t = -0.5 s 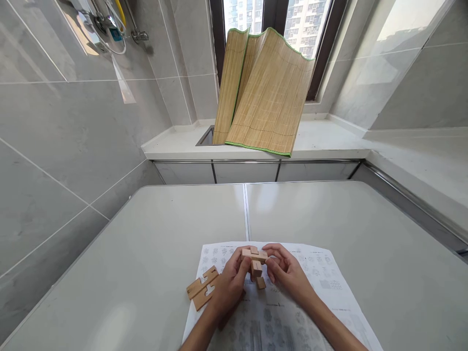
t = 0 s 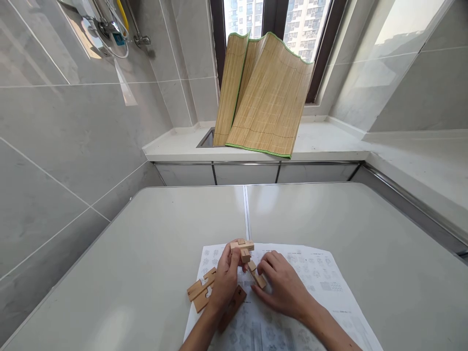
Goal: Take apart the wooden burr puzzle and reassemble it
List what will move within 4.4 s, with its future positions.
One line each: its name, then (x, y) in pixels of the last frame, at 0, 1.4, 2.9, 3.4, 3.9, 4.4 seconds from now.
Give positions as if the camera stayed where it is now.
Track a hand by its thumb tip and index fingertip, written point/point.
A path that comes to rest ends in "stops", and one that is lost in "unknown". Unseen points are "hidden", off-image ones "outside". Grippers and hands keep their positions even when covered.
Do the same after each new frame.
wooden burr puzzle: (242, 251) (253, 259) (259, 264) (254, 260) (258, 265) (260, 269)
wooden burr puzzle stick: (256, 274) (264, 260) hidden hidden hidden hidden
left hand: (238, 244)/(246, 247) (250, 257)/(253, 248) (271, 284)/(262, 252) (265, 277)/(258, 246) (268, 289)/(260, 251) (269, 292)/(261, 250)
right hand: (257, 282)/(261, 278) (265, 264)/(261, 257) (269, 264)/(262, 259) (265, 262)/(259, 261) (268, 266)/(265, 280) (269, 264)/(263, 279)

